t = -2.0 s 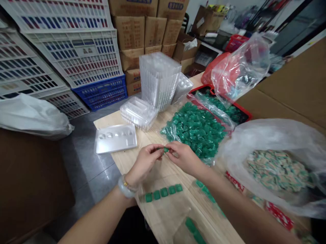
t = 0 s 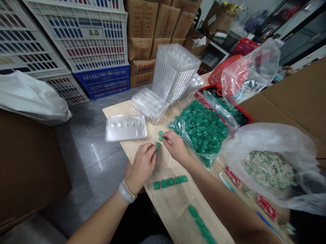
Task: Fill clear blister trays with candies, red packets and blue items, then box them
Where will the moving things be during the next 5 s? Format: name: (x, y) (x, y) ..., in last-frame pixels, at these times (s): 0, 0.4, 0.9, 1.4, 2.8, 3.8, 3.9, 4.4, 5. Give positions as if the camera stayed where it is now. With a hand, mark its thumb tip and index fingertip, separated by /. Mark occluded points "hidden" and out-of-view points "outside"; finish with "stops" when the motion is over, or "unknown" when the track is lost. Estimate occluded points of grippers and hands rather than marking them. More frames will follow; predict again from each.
clear blister tray of green candies: (158, 146) (158, 147) (154, 157) (155, 169) (248, 148) (238, 151) (244, 157) (287, 227) (278, 221)
clear blister tray of green candies: (170, 182) (170, 182) (170, 192) (185, 195) (257, 159) (240, 185) (249, 190) (258, 195) (258, 195)
left hand: (156, 153)/(159, 145) (157, 161)/(159, 150) (144, 190)/(155, 171) (142, 189)/(151, 186) (257, 165)/(251, 160) (252, 166)/(243, 158) (260, 177)/(249, 166) (295, 226)/(291, 211) (263, 179)/(253, 178)
right hand: (162, 140)/(161, 140) (165, 144)/(161, 138) (158, 218)/(158, 199) (182, 231)/(174, 211) unknown

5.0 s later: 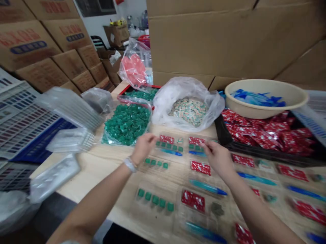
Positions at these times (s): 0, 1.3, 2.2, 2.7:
clear blister tray of green candies: (155, 201) (181, 205) (201, 223) outside
clear blister tray of green candies: (156, 164) hidden (140, 208) (182, 218)
left hand: (157, 136)/(157, 139) (163, 216)/(173, 217) (140, 243)/(152, 217) (179, 222)/(196, 203)
right hand: (203, 143)/(202, 147) (204, 182)/(199, 183) (194, 235)/(196, 215) (207, 202)/(200, 184)

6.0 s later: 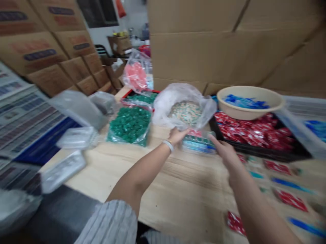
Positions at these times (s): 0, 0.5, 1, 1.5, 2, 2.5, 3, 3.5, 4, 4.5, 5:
short stack of empty clear trays: (63, 171) (64, 170) (66, 179) (67, 178) (57, 176) (73, 173) (70, 174) (74, 173) (76, 168) (81, 168) (78, 163)
clear blister tray: hidden hidden hidden hidden hidden hidden hidden hidden (126, 207) (136, 189) (136, 189)
left hand: (191, 132)/(185, 128) (68, 183)/(66, 163) (69, 190)/(75, 169) (69, 188)/(75, 169) (62, 186)/(67, 185) (72, 190)/(79, 172) (69, 188)/(78, 174) (72, 186)/(78, 173) (71, 185)/(79, 166) (79, 180)/(86, 165) (74, 175)/(80, 173)

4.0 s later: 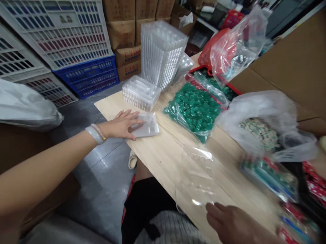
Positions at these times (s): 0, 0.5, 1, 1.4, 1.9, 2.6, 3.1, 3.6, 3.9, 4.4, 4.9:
short stack of empty clear trays: (143, 125) (144, 126) (146, 120) (149, 123) (148, 121) (148, 118) (145, 120) stops
empty clear blister tray: (198, 163) (198, 163) (198, 163) (198, 163) (198, 163) (198, 163) (198, 163) (209, 155) (203, 155) stops
clear blister tray: (196, 200) (205, 186) (205, 186) (205, 186) (205, 186) (205, 186) (244, 199) (246, 177) (264, 197) stops
empty clear blister tray: hidden hidden hidden (162, 166) (162, 152) (162, 152) (203, 191) (205, 184) stops
left hand: (136, 140)/(142, 122) (140, 137)/(146, 125) (141, 132)/(144, 132) (156, 180)/(159, 178) (145, 131)/(144, 128) (147, 127)/(147, 127) (207, 218)/(210, 213) (218, 137)/(214, 138) (206, 126)/(204, 126) (208, 116)/(209, 113) (247, 135)/(241, 136)
right hand: (214, 214)/(214, 221) (148, 135)/(148, 135) (154, 129)/(151, 130) (169, 180)/(166, 179) (153, 132)/(154, 132) (154, 126)/(151, 126) (262, 229)/(254, 227) (237, 162)/(231, 159) (221, 115)/(215, 113) (214, 114)/(210, 110) (246, 139)/(242, 131)

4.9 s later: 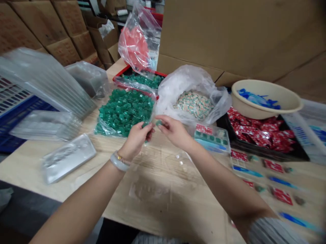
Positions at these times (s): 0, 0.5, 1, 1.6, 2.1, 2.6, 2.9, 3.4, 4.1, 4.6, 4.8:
clear blister tray: (184, 163) (184, 163) (184, 163) (184, 163) (184, 163) (184, 163) (184, 163) (184, 163) (184, 167) (183, 170) (183, 171)
green square candy: (158, 123) (176, 155) (176, 159) (177, 156) stops
green square candy: hidden hidden hidden hidden (188, 165) (183, 161) stops
green square candy: hidden hidden hidden hidden hidden (177, 171) (186, 175) (195, 182) (188, 165) (187, 169) (188, 168)
left hand: (155, 128)/(154, 130) (177, 158)/(178, 155) (182, 156)/(182, 157) (192, 172)/(192, 172) (184, 168)/(185, 166) (182, 176)/(180, 167) (189, 175)/(187, 171) (198, 180)/(198, 178) (189, 170)/(188, 167) (188, 173)/(190, 169) (191, 174)/(191, 168)
right hand: (161, 130)/(156, 123) (181, 156)/(181, 156) (185, 160)/(181, 157) (189, 172)/(193, 176) (192, 170)/(189, 166) (187, 167)/(185, 162) (188, 183)/(186, 175) (202, 188)/(201, 191) (193, 166)/(193, 168) (192, 167)/(190, 170) (192, 167)/(189, 169)

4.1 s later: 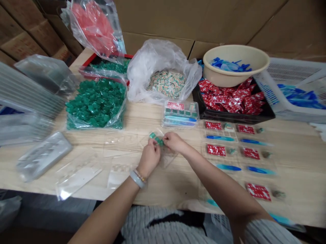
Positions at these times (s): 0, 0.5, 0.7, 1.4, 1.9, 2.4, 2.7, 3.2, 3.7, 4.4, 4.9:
green square candy: hidden hidden hidden hidden hidden hidden hidden (93, 94) (120, 120) (167, 149) (166, 152)
left hand: (159, 146)/(160, 144) (160, 150)/(162, 146) (162, 149)/(163, 145) (163, 149)/(167, 149) (135, 135)/(140, 129) (103, 99)/(105, 98) (95, 101)/(96, 102) (84, 93)/(85, 96) (116, 123)/(117, 122) (160, 148)/(160, 150) (159, 147)/(159, 149)
right hand: (165, 142)/(164, 144) (164, 143)/(163, 146) (165, 144)/(163, 146) (168, 141)/(169, 144) (133, 95)/(139, 101) (117, 82)/(116, 84) (121, 89)/(120, 89) (92, 92)/(96, 92) (119, 126)/(122, 118) (168, 153)/(169, 152) (165, 154)/(166, 150)

